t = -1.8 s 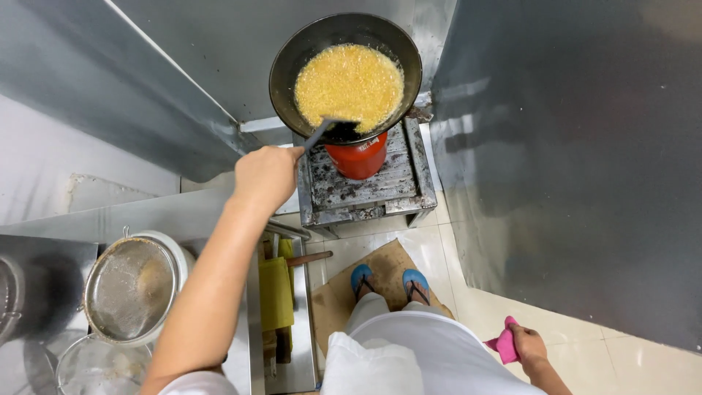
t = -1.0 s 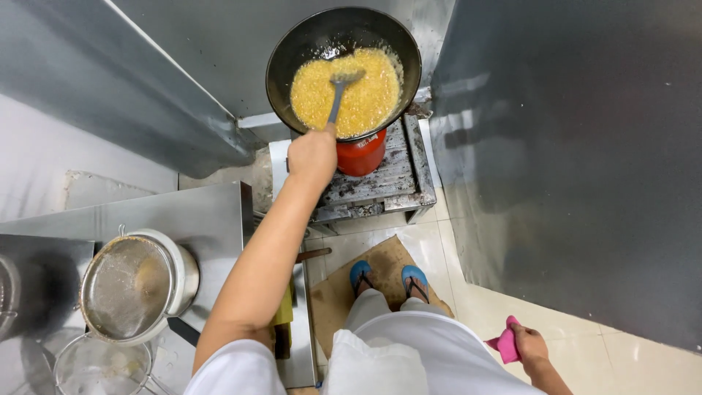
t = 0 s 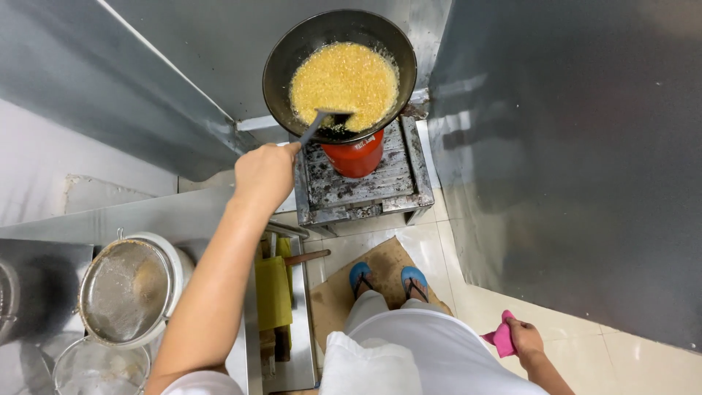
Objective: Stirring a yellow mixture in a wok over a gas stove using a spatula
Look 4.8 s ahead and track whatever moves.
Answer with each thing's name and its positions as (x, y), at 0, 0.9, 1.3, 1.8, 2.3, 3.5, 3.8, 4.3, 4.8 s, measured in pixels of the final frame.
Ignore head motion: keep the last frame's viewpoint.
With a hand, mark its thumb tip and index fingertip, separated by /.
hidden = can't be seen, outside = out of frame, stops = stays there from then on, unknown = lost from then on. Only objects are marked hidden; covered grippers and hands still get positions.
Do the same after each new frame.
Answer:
gray slotted spatula: (317, 123) (316, 106) (309, 135) (318, 122) (319, 76) (311, 118) (314, 100) (339, 142) (362, 85)
left hand: (273, 167)/(300, 147) (287, 159)/(303, 138) (267, 179)/(292, 160) (273, 172)/(300, 147) (307, 118)/(311, 103) (281, 158)/(294, 141) (303, 142)/(305, 130) (302, 171)/(313, 161) (341, 121)/(345, 112)

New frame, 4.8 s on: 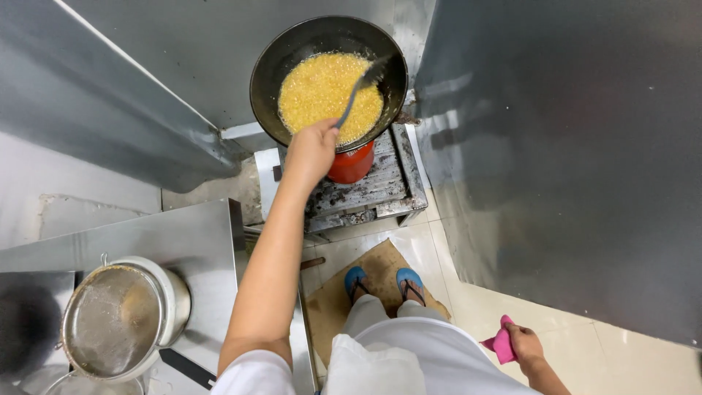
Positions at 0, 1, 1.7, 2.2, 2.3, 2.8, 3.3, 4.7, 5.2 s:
gray slotted spatula: (354, 94) (266, 114) (329, 68) (337, 118) (322, 122) (312, 137) (306, 79) (307, 141) (311, 83)
pink cloth: (501, 342) (497, 335) (505, 356) (502, 342) (501, 337) (504, 340) (503, 353) (500, 340) (500, 349)
left hand: (334, 132)/(338, 122) (249, 148)/(254, 142) (306, 98)/(312, 91) (297, 144)/(307, 136) (278, 153)/(291, 144) (272, 180)/(289, 164) (288, 115)/(294, 109) (258, 191)/(287, 166) (292, 133)/(301, 112)

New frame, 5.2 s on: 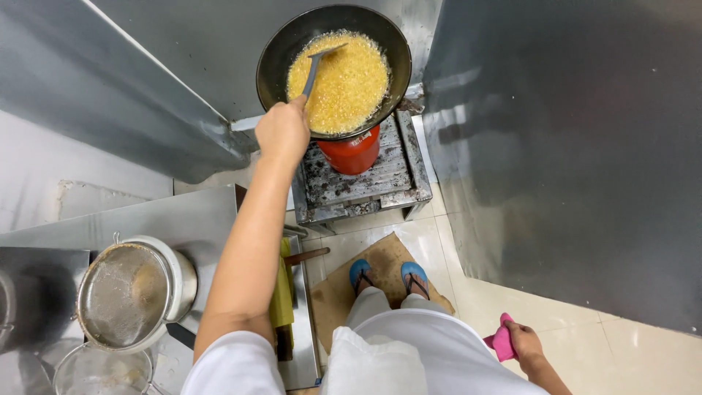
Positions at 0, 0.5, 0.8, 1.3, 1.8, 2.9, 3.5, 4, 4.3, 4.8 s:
gray slotted spatula: (314, 69) (329, 113) (313, 130) (306, 131) (308, 94) (318, 103) (330, 114) (330, 102) (331, 114) (316, 109)
pink cloth: (501, 340) (501, 334) stops
left hand: (295, 118)/(305, 98) (291, 168)/(313, 146) (266, 172)/(292, 156) (266, 167)/(284, 153) (295, 138)/(301, 126) (294, 155)/(306, 149) (302, 160)/(316, 149) (303, 153)/(317, 136) (306, 162)/(318, 141) (301, 166)/(300, 151)
right hand: (506, 319)/(509, 326) (504, 313)/(509, 319) (505, 307)/(510, 313) (506, 311)/(508, 318) (507, 311)/(511, 317) (508, 308)/(511, 315) (505, 308)/(508, 315) stops

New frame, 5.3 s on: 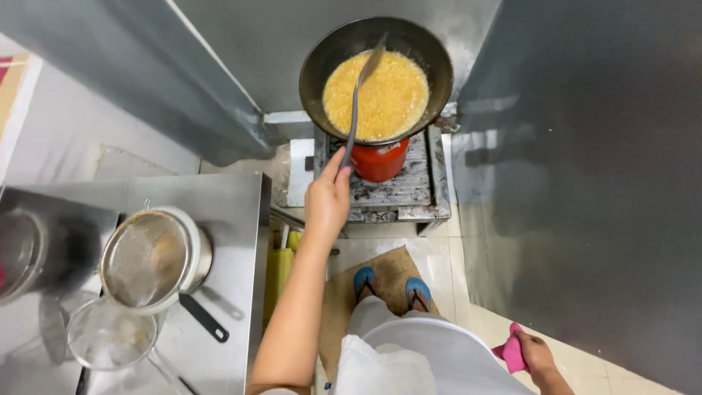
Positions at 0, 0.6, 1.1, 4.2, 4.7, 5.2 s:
gray slotted spatula: (356, 97) (366, 115) (373, 131) hidden hidden (184, 299)
pink cloth: (511, 350) (517, 335) (513, 335) (394, 156) (395, 155) (421, 187)
left hand: (343, 168)/(339, 148) (359, 173)/(351, 154) (363, 174)/(362, 158) unknown
right hand: (514, 326)/(514, 334) (517, 315)/(517, 317) (506, 316)/(510, 319) (391, 131)/(392, 135) (394, 131)/(395, 136) (424, 163)/(417, 170)

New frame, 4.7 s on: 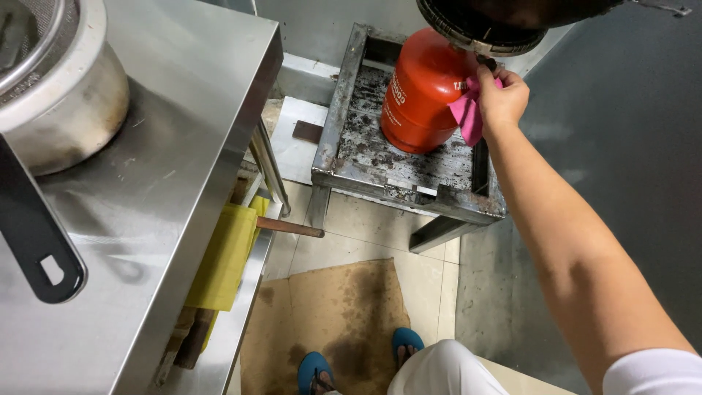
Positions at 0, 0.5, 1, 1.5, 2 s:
pink cloth: (468, 111) (499, 167) (618, 307) (624, 344) (604, 331)
right hand: (484, 68)/(483, 77) (514, 131)/(503, 139) (624, 291)/(635, 272) (624, 329)/(642, 314) (606, 312)/(617, 303)

